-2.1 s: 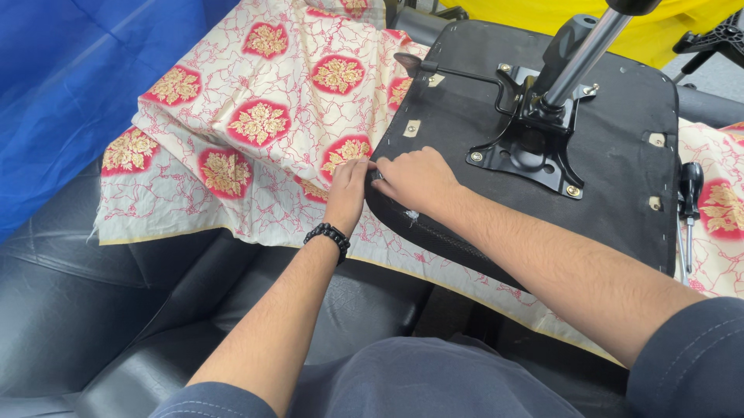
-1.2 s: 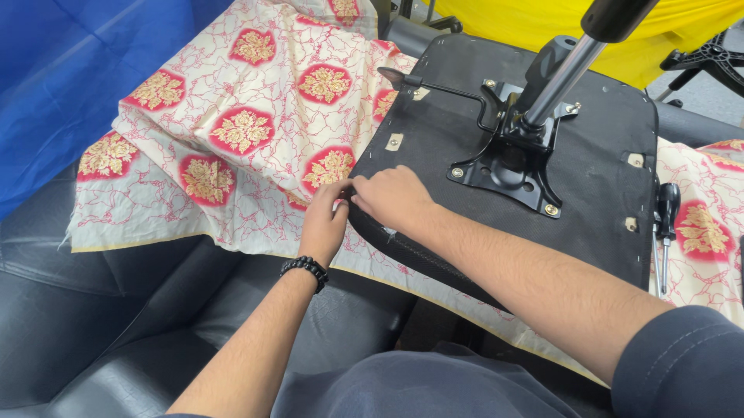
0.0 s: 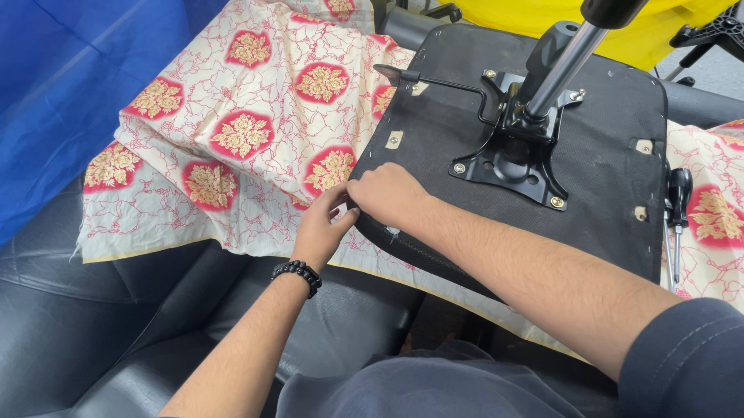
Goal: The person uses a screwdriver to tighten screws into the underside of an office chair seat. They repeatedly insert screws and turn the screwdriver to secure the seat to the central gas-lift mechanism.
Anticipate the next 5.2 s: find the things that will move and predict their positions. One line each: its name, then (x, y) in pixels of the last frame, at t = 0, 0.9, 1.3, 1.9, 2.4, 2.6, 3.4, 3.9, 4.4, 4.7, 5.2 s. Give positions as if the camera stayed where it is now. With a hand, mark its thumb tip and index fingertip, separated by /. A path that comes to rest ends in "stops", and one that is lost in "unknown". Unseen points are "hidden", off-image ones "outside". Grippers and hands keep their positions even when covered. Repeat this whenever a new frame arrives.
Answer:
right hand: (361, 200)/(361, 191) (361, 208)/(354, 194) (362, 207)/(361, 193) (360, 206)/(348, 193) (356, 202)/(351, 192) (363, 206)/(355, 201) (363, 209)/(352, 193) (363, 202)/(345, 194) (349, 198)/(353, 186) (355, 208)/(338, 192) (361, 205)/(346, 200)

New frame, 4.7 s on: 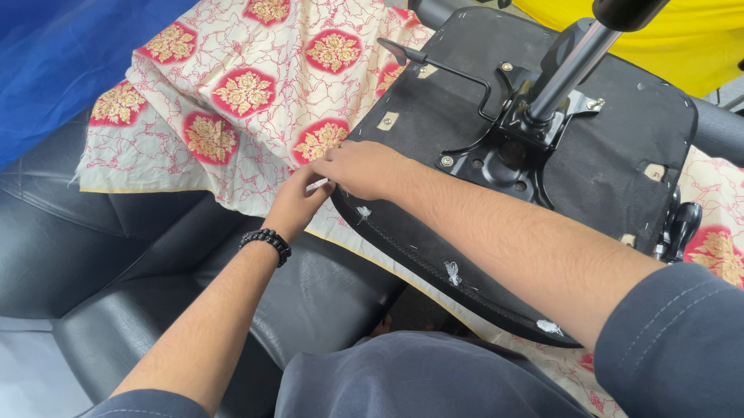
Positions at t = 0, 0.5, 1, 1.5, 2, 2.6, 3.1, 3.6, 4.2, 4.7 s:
black-handled screwdriver: (678, 246) (678, 246) (678, 246) (678, 246) (678, 246) (678, 246) (678, 246) (666, 252) (536, 161) (381, 68)
left hand: (334, 185)/(330, 163) (332, 187)/(328, 161) (335, 185)/(324, 158) (337, 181)/(327, 169) (376, 155)/(378, 139) (386, 143)/(387, 127) (369, 128)/(352, 108) (366, 126)/(356, 113) (370, 132)/(374, 121) (377, 132)/(383, 120)
right hand: (334, 184)/(320, 166) (342, 183)/(327, 176) (340, 185)/(326, 180) (325, 167)/(333, 159) (623, 213)/(630, 205) outside (670, 252)/(673, 252) (650, 254)/(658, 265) (561, 171)/(554, 168) (408, 68)/(423, 66)

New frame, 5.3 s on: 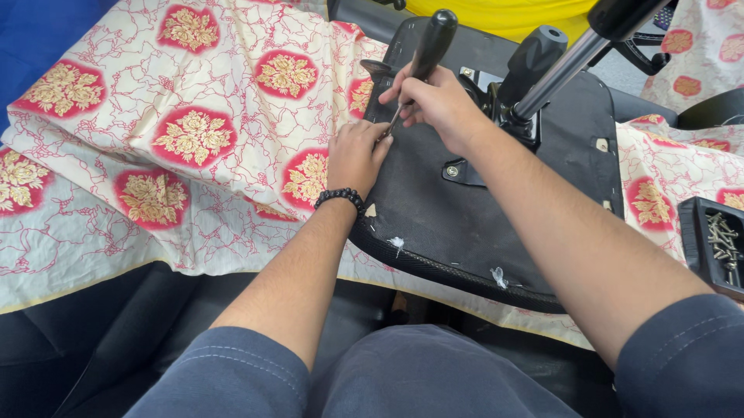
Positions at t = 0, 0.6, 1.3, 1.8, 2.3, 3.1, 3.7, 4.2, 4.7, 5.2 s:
black-handled screwdriver: (415, 80) (422, 83) (418, 81) (546, 119) (658, 212) (655, 213) hidden hidden hidden hidden
metal screw: (385, 135) (387, 136) (385, 140) hidden hidden (382, 143) (363, 137) (364, 137) (366, 136) (375, 132)
left hand: (391, 141)/(388, 130) (397, 138)/(381, 136) (388, 146)/(377, 137) (391, 148)/(378, 141) (386, 146)/(383, 131) (380, 148)/(379, 127) (374, 165)/(350, 138) stops
right hand: (402, 89)/(398, 87) (409, 63)/(423, 60) (445, 49)/(437, 43) (574, 64)/(554, 75) (695, 171)/(665, 179) (525, 149)/(521, 146) (364, 139)/(367, 124) (367, 145)/(347, 122) (372, 133)/(378, 125) (378, 134)/(357, 130)

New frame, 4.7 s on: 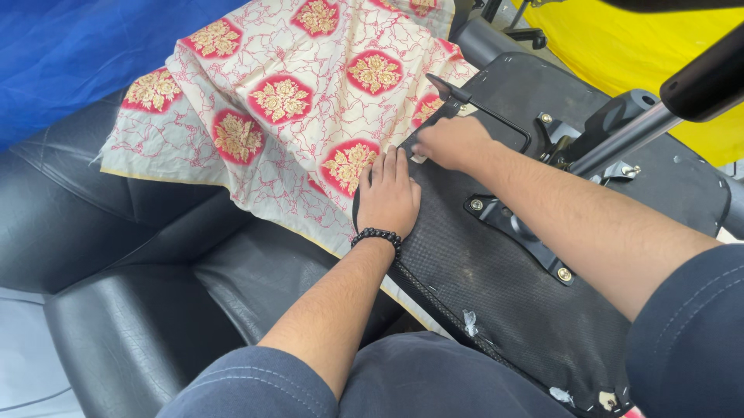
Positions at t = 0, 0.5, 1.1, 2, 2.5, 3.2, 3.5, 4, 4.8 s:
right hand: (423, 152)/(435, 148) (422, 154)/(407, 144) (415, 159)/(409, 144) (423, 156)/(429, 136) (422, 161)/(421, 147) (428, 157)/(437, 151) (423, 157)/(431, 145) (419, 162)/(421, 151) (428, 154)/(426, 150)

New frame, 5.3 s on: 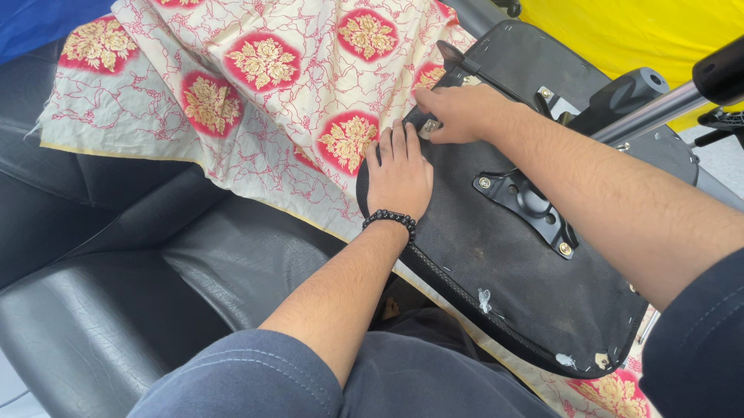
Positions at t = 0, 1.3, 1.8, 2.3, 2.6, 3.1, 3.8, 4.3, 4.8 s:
right hand: (431, 136)/(428, 109) (438, 135)/(425, 126) (425, 139)/(430, 127) (434, 140)/(431, 125) (425, 129)/(442, 128) (422, 129)/(440, 127) (427, 134)/(436, 131) (425, 139)/(430, 118) (423, 130)/(432, 115)

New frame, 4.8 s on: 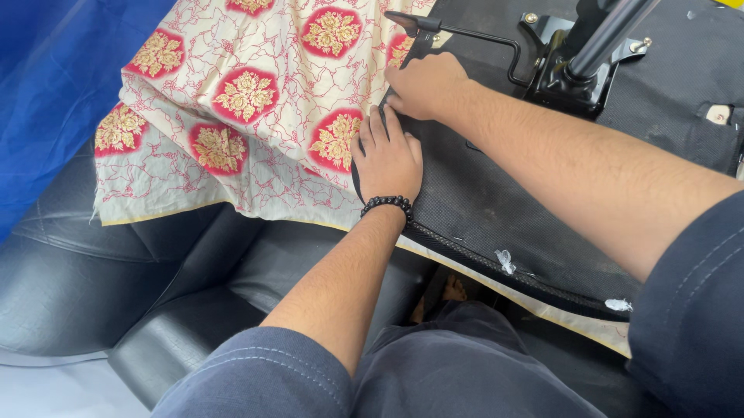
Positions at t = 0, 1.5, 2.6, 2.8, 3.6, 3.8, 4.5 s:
metal screw: hidden (403, 108) hidden hidden hidden hidden (497, 106)
right hand: (398, 100)/(405, 82) (405, 109)/(407, 96) (403, 106)/(411, 95) (406, 111)/(395, 91) (414, 104)/(396, 90) (415, 105)/(398, 93) (490, 115)/(483, 113)

